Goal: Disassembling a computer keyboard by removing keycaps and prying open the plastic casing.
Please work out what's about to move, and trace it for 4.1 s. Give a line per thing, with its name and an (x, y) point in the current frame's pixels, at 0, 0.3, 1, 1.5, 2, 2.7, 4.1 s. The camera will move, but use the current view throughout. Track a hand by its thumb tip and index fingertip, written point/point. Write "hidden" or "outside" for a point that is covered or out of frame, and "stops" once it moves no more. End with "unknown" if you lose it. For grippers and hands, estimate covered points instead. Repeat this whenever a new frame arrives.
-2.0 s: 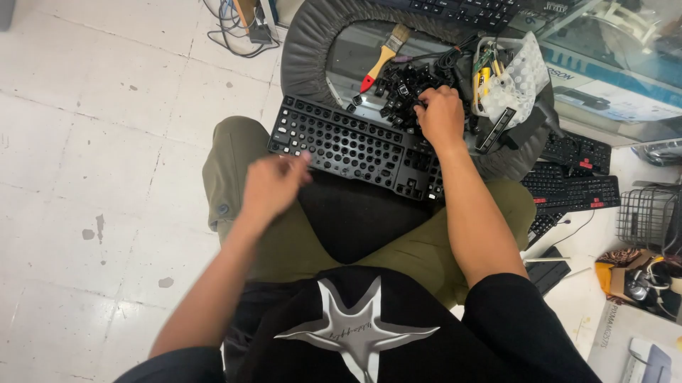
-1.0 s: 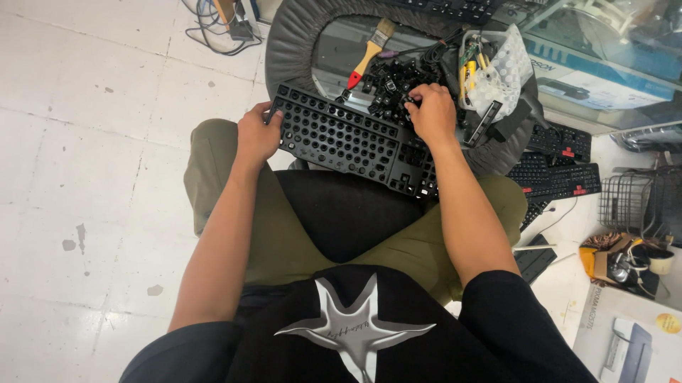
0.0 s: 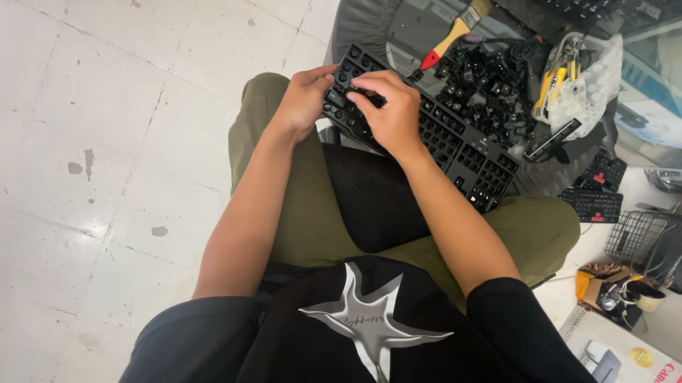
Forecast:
black keyboard with most keycaps removed: (418, 130) (413, 128) (423, 137) (427, 141) (434, 143) (435, 147) (429, 140)
wide black keycap: (353, 88) (333, 88) (344, 96) (367, 104) stops
left hand: (330, 76)/(349, 70) (329, 77)/(346, 68) (332, 84)/(336, 74) (333, 100)/(339, 87) (336, 106)/(340, 90) (360, 109)/(353, 89) (349, 103)/(342, 84)
right hand: (349, 92)/(353, 81) (335, 90)/(337, 81) (341, 112)/(342, 99) (464, 120)/(465, 99) (495, 127)/(501, 108) (460, 112)/(461, 98) (458, 95)/(460, 86)

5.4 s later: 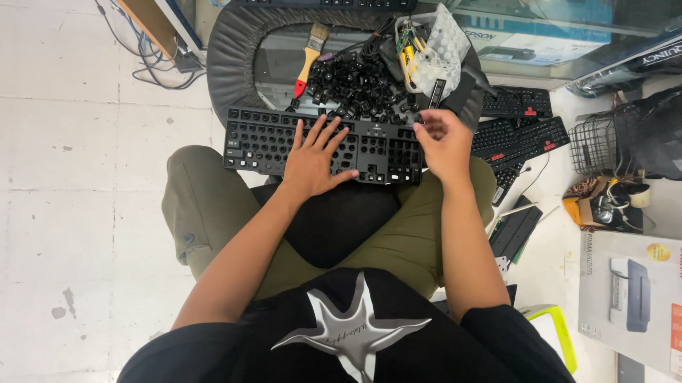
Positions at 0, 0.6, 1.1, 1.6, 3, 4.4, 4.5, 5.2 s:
small black keycap: (422, 122) (401, 125) (399, 124) (399, 132) (384, 141) (382, 140) (381, 141) (387, 140)
left hand: (358, 174)/(347, 131) (345, 181)/(347, 129) stops
right hand: (417, 126)/(423, 115) (391, 132)/(394, 118) (393, 128)/(396, 116) (398, 138)/(397, 127) (386, 142)/(382, 139) (382, 145)/(382, 138) (380, 145)/(380, 138) (387, 146)/(386, 136)

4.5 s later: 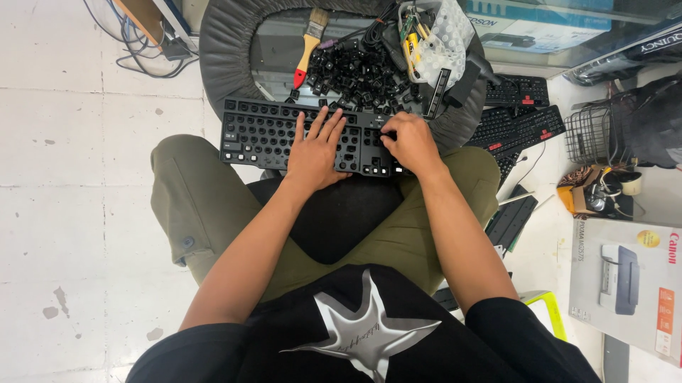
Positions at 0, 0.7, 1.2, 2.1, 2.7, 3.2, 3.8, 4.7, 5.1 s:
long black keycap: hidden hidden hidden hidden (345, 41) (399, 82) (406, 168) stops
right hand: (384, 138)/(384, 131) (390, 139)/(389, 128) (386, 137)/(384, 132) (386, 138)/(385, 134) (347, 45)/(344, 32) (390, 81)/(394, 73) (404, 174)/(404, 164) (407, 167)/(407, 165) (395, 188)/(406, 166)

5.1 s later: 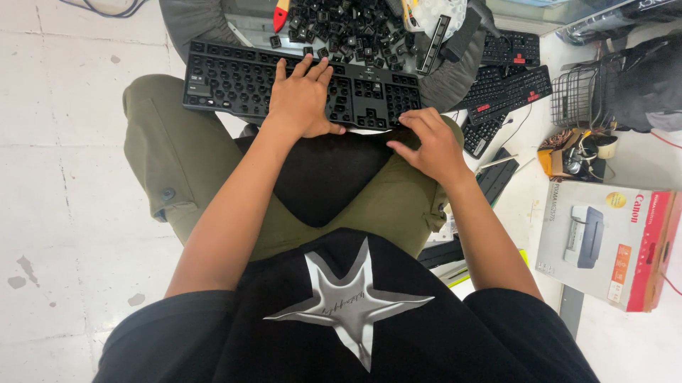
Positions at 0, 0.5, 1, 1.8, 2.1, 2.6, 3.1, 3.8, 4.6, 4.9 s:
long black keycap: (404, 122) (403, 124) (402, 121) (399, 126) (397, 130) (393, 131) hidden hidden hidden hidden
left hand: (345, 134)/(329, 66) (342, 135)/(329, 67) (344, 134)/(330, 66) (347, 136)/(330, 66) (341, 140)/(330, 75) (335, 139)/(333, 80) (333, 140)/(333, 80) (336, 134)/(333, 69) stops
right hand: (388, 145)/(400, 121) (400, 127)/(402, 125) (401, 124)/(400, 120) (394, 129)/(400, 131) (392, 136)/(394, 128) (376, 82)/(372, 78) (339, 49)/(338, 40) (314, 36)/(312, 20) (373, 5)/outside (372, 14)/outside

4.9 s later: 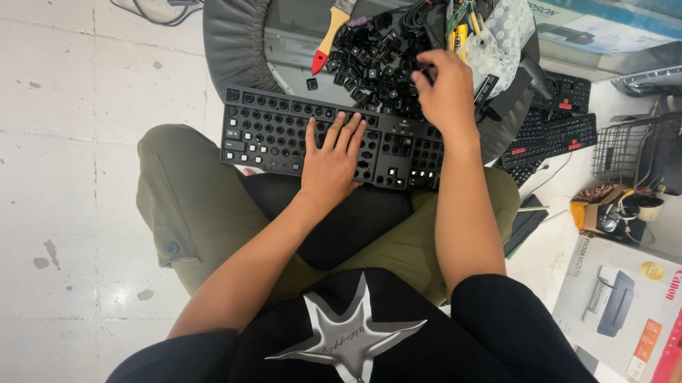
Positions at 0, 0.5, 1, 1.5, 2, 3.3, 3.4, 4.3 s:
small black keycap: hidden hidden (383, 73) (398, 87) (343, 164) (271, 150) (257, 152) (259, 159)
left hand: (359, 184)/(363, 121) (361, 183)/(365, 122) (362, 183)/(364, 122) (367, 170)/(355, 134) (344, 177)/(344, 171) (237, 171)/(254, 153) (239, 169)/(256, 150) (242, 163)/(253, 154)
right hand: (413, 74)/(418, 56) (406, 76)/(404, 65) (376, 75)/(381, 63) (393, 105)/(398, 87) (344, 189)/(334, 176) (260, 169)/(254, 161) (246, 171)/(237, 165) (251, 177)/(244, 175)

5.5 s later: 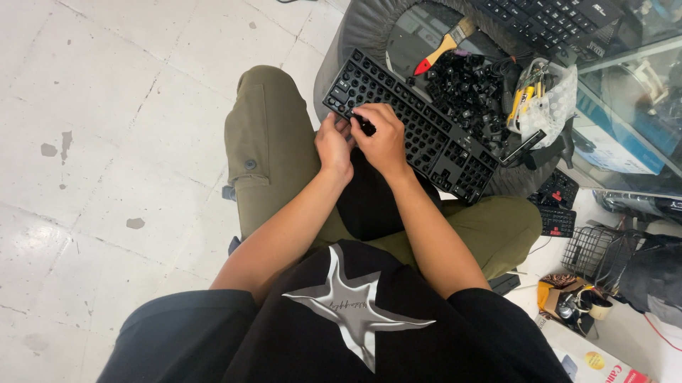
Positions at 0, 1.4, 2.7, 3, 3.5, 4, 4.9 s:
left hand: (331, 113)/(339, 110) (346, 115)/(344, 112) (356, 112)/(335, 111) (357, 110)/(337, 109) (357, 109)/(335, 110) (353, 113)/(337, 111) (364, 131)/(347, 125)
right hand: (354, 116)/(354, 110) (354, 119)/(357, 111) (549, 109)/(543, 107) (543, 104)/(539, 101) (568, 107)/(565, 105) (503, 145)/(508, 143) (501, 110)/(502, 100)

